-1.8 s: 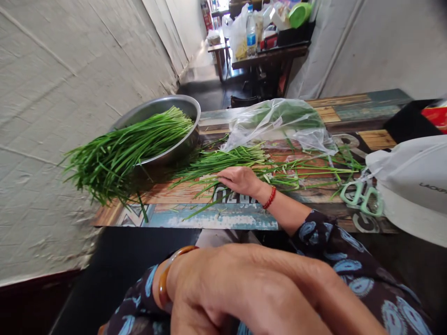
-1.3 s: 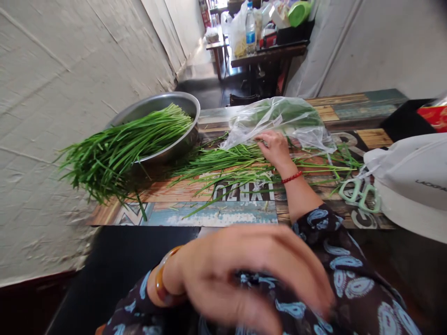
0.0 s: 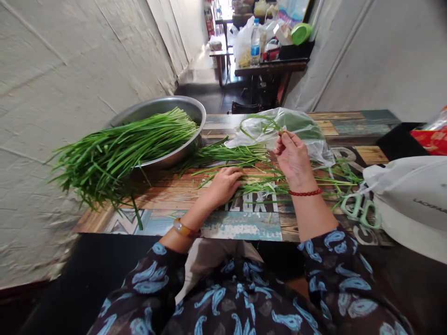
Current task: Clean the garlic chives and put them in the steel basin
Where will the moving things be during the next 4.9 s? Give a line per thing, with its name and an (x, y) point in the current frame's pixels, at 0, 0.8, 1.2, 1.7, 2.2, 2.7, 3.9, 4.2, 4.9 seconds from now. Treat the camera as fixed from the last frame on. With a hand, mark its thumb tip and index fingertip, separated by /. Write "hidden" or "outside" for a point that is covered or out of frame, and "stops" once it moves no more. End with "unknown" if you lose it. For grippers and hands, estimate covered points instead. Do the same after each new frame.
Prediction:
small bunch of garlic chives: (261, 124) (234, 167) (237, 164) (234, 164) (237, 168) (238, 168) (227, 163) (231, 166) (223, 161)
left hand: (239, 181)/(245, 176) (231, 161)/(233, 164) (237, 167)/(235, 176) (232, 167)/(230, 177) (236, 170)/(235, 178) (236, 170)/(237, 172) (230, 164)/(233, 162) (233, 170)/(229, 176) (229, 161)/(233, 166)
right hand: (281, 135)/(276, 134) (245, 164)/(242, 165) (244, 162)/(241, 162) (252, 158)/(254, 166) (244, 159)/(246, 164) (244, 165)/(246, 166) (242, 168)/(242, 171) (254, 156)/(252, 159) (260, 158)/(258, 157)

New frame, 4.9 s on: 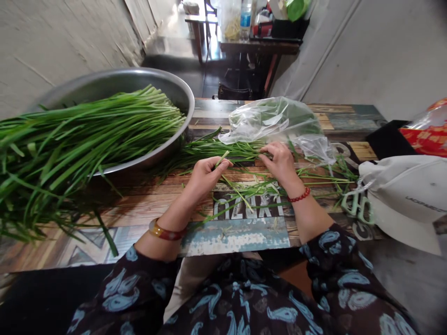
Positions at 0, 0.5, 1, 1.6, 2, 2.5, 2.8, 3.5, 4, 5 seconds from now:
small bunch of garlic chives: (220, 161) (219, 160) (219, 161) (225, 164) (227, 164) (233, 169) (226, 162) (232, 170) stops
left hand: (229, 162)/(232, 167) (228, 161)/(232, 166) (229, 163)/(231, 163) (230, 168)/(230, 172) (232, 167)/(233, 169) (234, 169)/(238, 166) (222, 158)/(232, 154) (224, 170)/(225, 178) (235, 172)/(229, 177) (232, 170)/(229, 175)
right hand: (260, 156)/(257, 154) (254, 158)/(249, 159) (249, 171)/(240, 165) (254, 155)/(254, 165) (240, 179)/(241, 167) (242, 169)/(241, 167) (248, 166)/(243, 165) (250, 162)/(249, 165) (242, 167)/(243, 169) (239, 168)/(239, 168)

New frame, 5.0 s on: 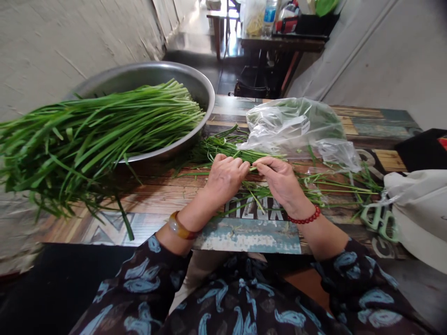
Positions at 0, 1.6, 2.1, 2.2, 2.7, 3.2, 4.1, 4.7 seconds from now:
small bunch of garlic chives: (251, 167) (234, 149) (239, 165) (239, 165) (239, 165) (238, 167) (236, 160) (204, 134)
left hand: (247, 168)/(242, 173) (235, 154)/(232, 152) (235, 168)/(238, 165) (235, 168)/(238, 166) (232, 168)/(238, 165) (233, 170)/(239, 168) (232, 163)/(235, 161) (209, 135)/(215, 138)
right hand: (255, 166)/(255, 167) (272, 152)/(266, 157) unknown

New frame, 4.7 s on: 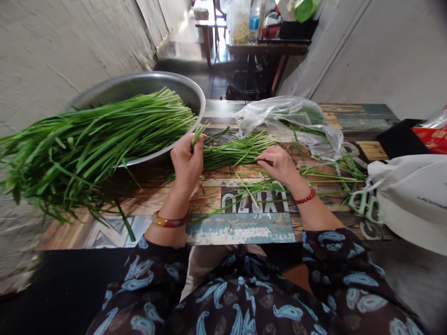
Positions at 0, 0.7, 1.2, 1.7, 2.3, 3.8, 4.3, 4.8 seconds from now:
small bunch of garlic chives: (196, 137) (218, 149) (238, 167) (204, 143) (204, 141) (235, 162) (220, 152) (210, 145)
left hand: (201, 137)/(207, 140) (227, 150)/(231, 154) (248, 172)/(248, 171) (217, 142)/(220, 149) (214, 139)/(215, 149) (241, 165)/(242, 160) (227, 153)/(226, 161) (220, 145)/(220, 150)
right hand: (258, 161)/(255, 162) (261, 155)/(262, 161) (254, 161)/(255, 167) (250, 169)/(244, 168) (266, 153)/(259, 152) (251, 162)/(251, 168) (259, 158)/(258, 162) (264, 148)/(264, 158)

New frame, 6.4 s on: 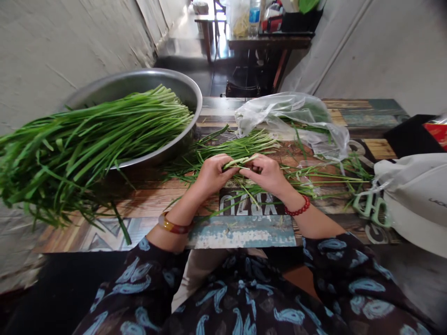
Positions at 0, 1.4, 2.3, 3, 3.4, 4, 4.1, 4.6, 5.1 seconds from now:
small bunch of garlic chives: (236, 164) (231, 161) (215, 147) (224, 154) (242, 172) (219, 155) (223, 159) (235, 166) (235, 163)
left hand: (237, 167)/(230, 175) (238, 164)/(234, 172) (225, 147)/(225, 159) (227, 156)/(229, 160) (238, 174)/(240, 177) (232, 158)/(230, 163) (234, 163)/(232, 167) (235, 170)/(233, 178) (235, 167)/(231, 175)
right hand: (240, 171)/(245, 172) (256, 161)/(252, 161) (276, 162)/(275, 166) (259, 161)/(258, 164) (249, 166)/(245, 167) (257, 153)/(257, 157) (258, 152)/(258, 156) (249, 162)/(252, 158) (251, 165)/(253, 145)

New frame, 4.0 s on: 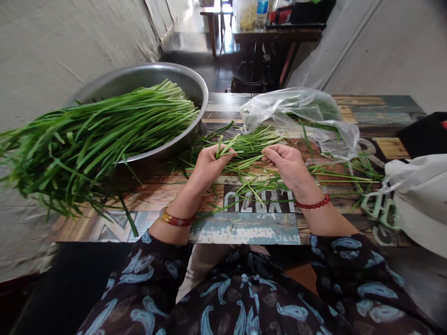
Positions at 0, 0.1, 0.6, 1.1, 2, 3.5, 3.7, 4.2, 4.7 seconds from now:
small bunch of garlic chives: (223, 151) (228, 154) (240, 162) (240, 160) (240, 158) (226, 152) (221, 147) (244, 163) (247, 166)
left hand: (237, 154)/(235, 159) (238, 159)/(236, 163) (240, 166)/(238, 174) (239, 163)/(236, 172) (239, 164)/(234, 172) (229, 156)/(225, 163) (221, 148)/(226, 152) (246, 168)/(239, 178) (245, 171)/(238, 178)
right hand: (262, 150)/(262, 153) (263, 148)/(263, 153) (254, 158)/(258, 154) (256, 162)/(259, 141) (256, 158)/(253, 155) (285, 137)/(286, 141) (273, 146)/(273, 147) (254, 160)/(251, 160) (264, 155)/(261, 159)

